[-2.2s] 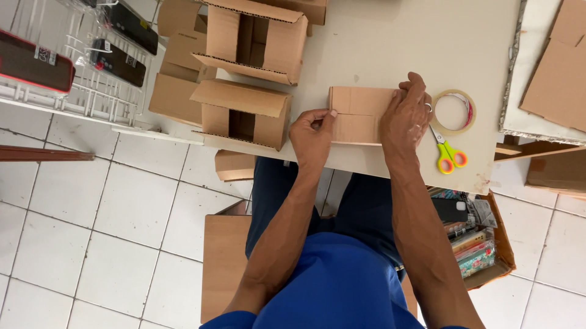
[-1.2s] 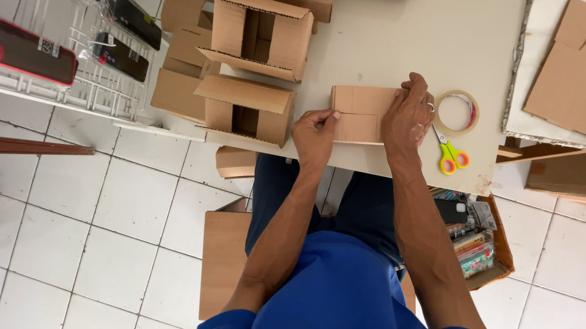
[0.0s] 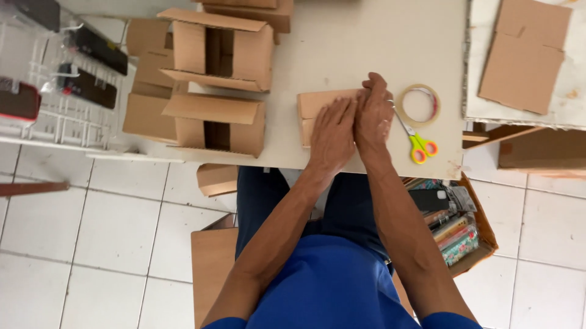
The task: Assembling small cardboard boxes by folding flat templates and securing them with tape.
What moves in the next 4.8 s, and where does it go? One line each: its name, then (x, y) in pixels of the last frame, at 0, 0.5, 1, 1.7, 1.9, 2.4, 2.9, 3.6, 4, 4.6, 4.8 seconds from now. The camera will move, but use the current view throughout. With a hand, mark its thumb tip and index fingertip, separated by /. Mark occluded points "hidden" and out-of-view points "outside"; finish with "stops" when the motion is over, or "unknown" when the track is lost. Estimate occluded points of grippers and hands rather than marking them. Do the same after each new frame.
small taped cardboard box: (331, 117) (335, 114) (339, 116) (339, 116) (339, 116) (337, 114) (338, 117) (349, 122) (345, 121) (343, 122) (344, 114)
left hand: (349, 124)/(354, 103) (360, 122)/(365, 109) (364, 123)/(377, 103) (366, 128)/(373, 113) (368, 129)/(374, 113) (366, 123)/(370, 110) (360, 123)/(371, 108) (325, 120)/(317, 105) (337, 132)/(314, 108) (339, 134)/(313, 111) (317, 126)/(316, 107)
right hand: (362, 95)/(373, 77) (390, 111)/(382, 109) (387, 113)/(379, 109) (378, 112)/(392, 111) (378, 114)/(377, 114) (376, 110)/(377, 108) (378, 110)/(377, 108) (370, 128)/(393, 114) (363, 121)/(372, 115) (347, 146)/(366, 127) (354, 152)/(377, 129)

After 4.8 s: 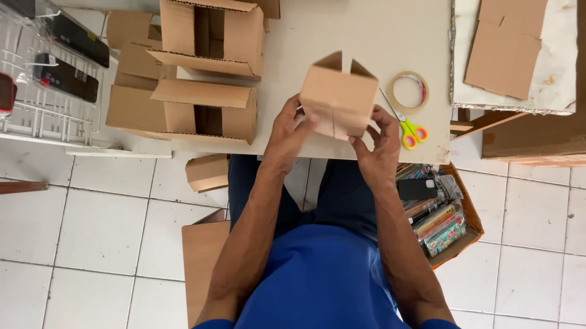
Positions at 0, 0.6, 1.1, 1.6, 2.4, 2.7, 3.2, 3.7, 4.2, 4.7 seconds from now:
small taped cardboard box: (338, 96) (332, 130) (336, 131) (331, 131) (317, 100) (320, 69) (316, 16) stops
left hand: (312, 109)/(309, 93) (307, 137)/(319, 108) (327, 144)/(308, 108) (323, 145)/(301, 108) (320, 94)/(277, 92) (316, 99)/(292, 89) (313, 116)/(310, 110) (314, 116)/(311, 111) (312, 127)/(312, 117) (312, 121)/(314, 115)
right hand: (348, 136)/(370, 112) (337, 133)/(342, 117) (346, 130)/(364, 116) (336, 141)/(355, 107) (317, 133)/(359, 103) (329, 101)/(335, 69) (335, 46)/(332, 6) (338, 64)/(369, 8) (333, 209)/(333, 210) (335, 194)/(339, 197)

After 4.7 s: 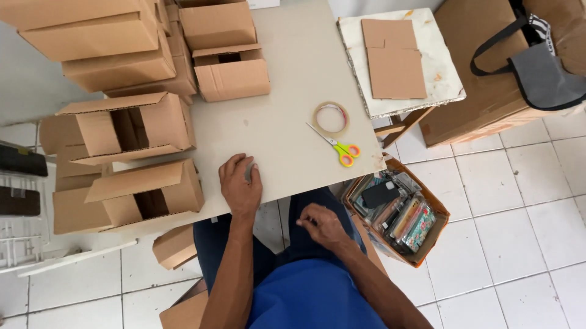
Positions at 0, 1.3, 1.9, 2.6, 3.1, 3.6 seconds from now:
foldable cardboard box template: (394, 58) (393, 57) (396, 62) (389, 64) (388, 62) (384, 67)
right hand: (299, 222)/(303, 223) (392, 85)/(425, 79) (423, 89)/(430, 84) (412, 90)/(423, 88) (411, 89)/(421, 88) (402, 103)/(413, 93)

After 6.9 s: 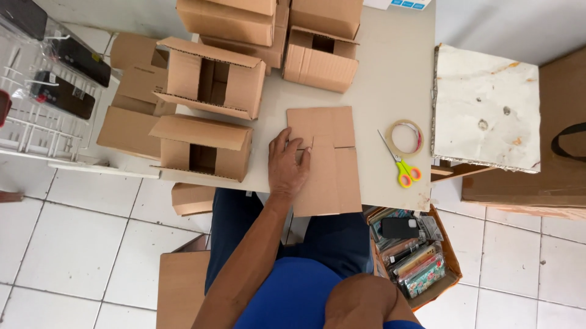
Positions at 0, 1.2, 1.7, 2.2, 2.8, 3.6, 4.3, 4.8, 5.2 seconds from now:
foldable cardboard box template: (324, 161) (327, 155) (352, 150) (372, 183) (351, 201) (358, 198) (382, 196) (376, 191) (386, 193)
left hand: (309, 148)/(303, 142) (306, 146)/(304, 135) (311, 152)/(296, 131) (287, 162)/(301, 173) (329, 182)/(348, 147) (296, 210)/(317, 186) (372, 172)/(387, 136) (362, 183)/(375, 136) (340, 207)/(361, 163)

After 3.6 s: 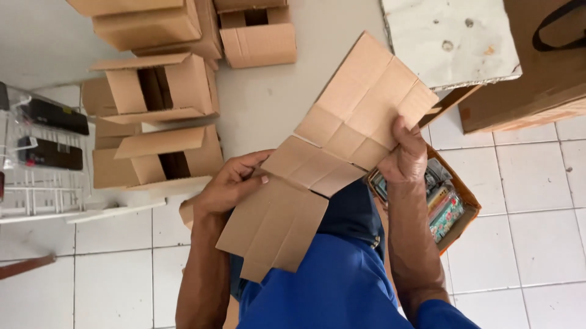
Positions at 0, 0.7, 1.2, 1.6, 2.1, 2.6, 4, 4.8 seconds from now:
foldable cardboard box template: (325, 155) (322, 139) (311, 135) (322, 134) (324, 138) (320, 154) (328, 156) (332, 136)
left hand: (265, 183)/(279, 155) (297, 117)/(299, 78) (286, 129)/(285, 82) (280, 160)/(287, 114) (282, 159)/(286, 115) (289, 151)/(293, 108) (234, 213)/(248, 193) (272, 163)/(270, 160)
right hand: (401, 123)/(397, 109) (375, 111)/(442, 60) (362, 113)/(380, 75) (470, 22)/(451, 55) (437, 81)/(465, 50) (426, 116)/(438, 126) (439, 65)/(439, 55) (395, 76)/(395, 67)

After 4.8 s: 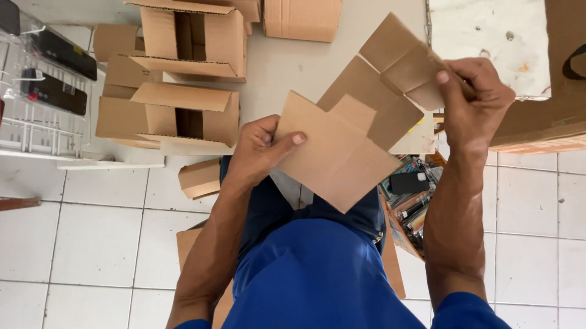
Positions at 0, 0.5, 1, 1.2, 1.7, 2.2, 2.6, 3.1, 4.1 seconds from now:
foldable cardboard box template: (366, 123) (349, 140) (340, 165) (340, 163) (333, 154) (335, 160) (331, 180) (339, 189) (349, 182)
left hand: (302, 140)/(298, 137) (310, 153)/(313, 135) (316, 182)/(331, 163) (315, 171)/(321, 168) (300, 156)/(309, 143) (292, 149)/(298, 146) (273, 153)/(297, 131) (262, 164)/(293, 148) (261, 157)/(282, 168)
right hand: (442, 74)/(446, 64) (393, 123)/(395, 124) (415, 108)/(423, 100) (411, 111)/(419, 104) (359, 155)/(351, 156) (407, 170)/(380, 108) (342, 170)/(344, 107) (365, 143)/(359, 116) (382, 119)/(372, 95)

